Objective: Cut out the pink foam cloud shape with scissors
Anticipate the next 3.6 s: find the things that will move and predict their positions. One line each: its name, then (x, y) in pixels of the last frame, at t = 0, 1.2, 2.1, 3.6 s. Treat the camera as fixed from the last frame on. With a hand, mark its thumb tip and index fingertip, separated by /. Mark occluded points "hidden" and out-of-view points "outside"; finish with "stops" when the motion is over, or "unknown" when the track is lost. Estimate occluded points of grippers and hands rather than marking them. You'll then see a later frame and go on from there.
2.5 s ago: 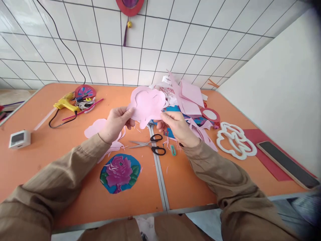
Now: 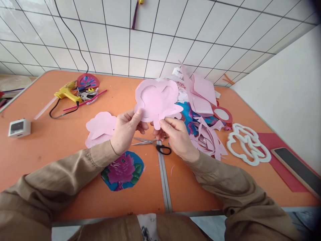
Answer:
layered pink foam cloud shape: (157, 102) (155, 102) (140, 95) (159, 115)
black-handled scissors: (154, 143) (154, 143) (154, 142) (196, 98)
left hand: (146, 108)/(147, 122) (156, 120)/(149, 126) (147, 109)/(142, 114) (154, 131)/(144, 136)
right hand: (158, 119)/(156, 130) (156, 122)/(159, 133) (164, 138)/(158, 140) (187, 107)/(181, 102)

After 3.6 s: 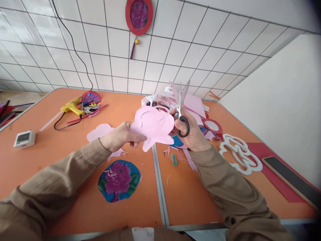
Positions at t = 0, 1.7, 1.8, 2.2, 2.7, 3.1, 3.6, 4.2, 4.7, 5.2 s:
layered pink foam cloud shape: (153, 126) (147, 135) (148, 136) (149, 144) (151, 138) (152, 135) (154, 127) (148, 127) (155, 149) (163, 168)
solid pink foam cloud piece: hidden hidden hidden hidden hidden hidden (140, 121) (143, 118) (137, 116) (138, 130)
black-handled scissors: (180, 112) (162, 157) stops
left hand: (149, 139)/(140, 144) (135, 145)/(126, 145) (136, 146)/(127, 146) (141, 156)/(131, 151) (144, 142)/(131, 143) (143, 135)/(131, 139) (134, 119)/(125, 126) (138, 119)/(129, 125) (130, 116)/(127, 121) (131, 129)/(127, 133)
right hand: (174, 119)/(171, 115) (158, 133)/(162, 140) (161, 127)/(160, 134) (153, 135)/(156, 136) (156, 129)/(157, 130) (159, 126)/(160, 128) (163, 121)/(165, 125) (156, 129)/(159, 132) (163, 144)/(166, 146) (172, 156)/(174, 159)

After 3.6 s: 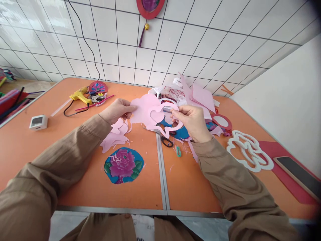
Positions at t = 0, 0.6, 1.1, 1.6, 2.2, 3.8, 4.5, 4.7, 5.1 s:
layered pink foam cloud shape: (160, 116) (153, 116) (159, 137) (167, 155) (156, 130) (158, 133) (158, 132) stops
solid pink foam cloud piece: (145, 109) (149, 106) (144, 105) (144, 119) hidden (145, 112) stops
left hand: (140, 108)/(130, 114) (144, 108)/(134, 113) (136, 105)/(132, 110) (136, 118)/(132, 121) (157, 116)/(146, 125) (161, 124)/(152, 130) (158, 118)/(151, 128) (158, 117)/(150, 128) (159, 117)/(153, 125)
right hand: (169, 111)/(171, 115) (162, 118)/(164, 121) (168, 133)/(171, 136) (177, 144)/(178, 147) (164, 130)/(168, 134) (161, 120)/(163, 123) unknown

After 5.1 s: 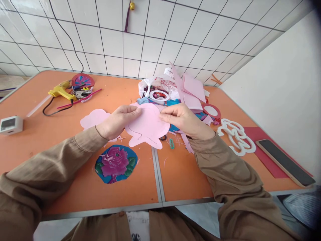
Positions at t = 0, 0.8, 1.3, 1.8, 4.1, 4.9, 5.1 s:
layered pink foam cloud shape: (148, 125) (152, 120) (157, 111) (155, 116) (148, 112) (137, 83) (134, 78)
black-handled scissors: (163, 137) (163, 137) (163, 137) (163, 137) (163, 137) (161, 116) (161, 122)
left hand: (149, 110)/(144, 120) (134, 90)/(139, 117) (147, 112)/(145, 121) (147, 106)/(143, 118) (138, 110)/(132, 115) (126, 92)/(124, 100) (125, 89)/(121, 98)
right hand: (155, 116)/(162, 124) (163, 110)/(175, 118) (168, 103)/(180, 112) (165, 106)/(172, 114) (168, 119)/(169, 120) (171, 122)/(160, 115) (173, 129)/(159, 123)

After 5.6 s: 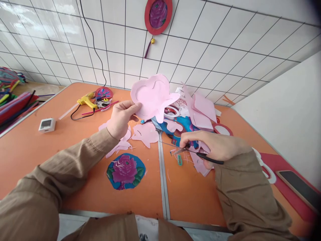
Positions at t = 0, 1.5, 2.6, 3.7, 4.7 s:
layered pink foam cloud shape: (152, 97) (167, 145) (165, 148) (165, 150) (171, 145)
black-handled scissors: (187, 149) (183, 119) (177, 124) (176, 126) (185, 120)
left hand: (143, 105)/(138, 113) (160, 141)/(147, 143) (165, 136)/(159, 142) (166, 137)/(159, 143) (160, 142)/(154, 145)
right hand: (197, 167)/(184, 151) (172, 133)/(175, 123) (167, 138)/(169, 128) (166, 139)/(167, 130) (172, 130)/(177, 124)

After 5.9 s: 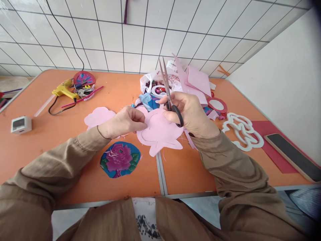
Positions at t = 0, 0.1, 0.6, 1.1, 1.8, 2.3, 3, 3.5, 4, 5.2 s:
layered pink foam cloud shape: (160, 130) (158, 128) (147, 85) (143, 78) (140, 74) (138, 75) (154, 96) (152, 97) (148, 101) (136, 123)
black-handled scissors: (169, 100) (172, 96) (159, 115) (153, 118) (150, 119) (154, 117) (185, 90) (180, 90) (176, 95) (158, 110)
left hand: (147, 128)/(135, 129) (147, 125)/(136, 127) (134, 96)/(131, 104) (130, 90)/(127, 101) (130, 90)/(129, 100) (130, 89)/(127, 100) (143, 105)/(139, 114) (140, 102)/(144, 114) (155, 120)/(153, 121) (149, 113)/(147, 113)
right hand: (157, 113)/(161, 105) (160, 107)/(165, 100) (163, 130)/(155, 129) (157, 129)/(151, 134) (157, 126)/(147, 135) (151, 134)/(150, 132) (159, 105)/(171, 99) (159, 103)/(167, 100) (158, 110)/(163, 105) (149, 129)/(147, 115)

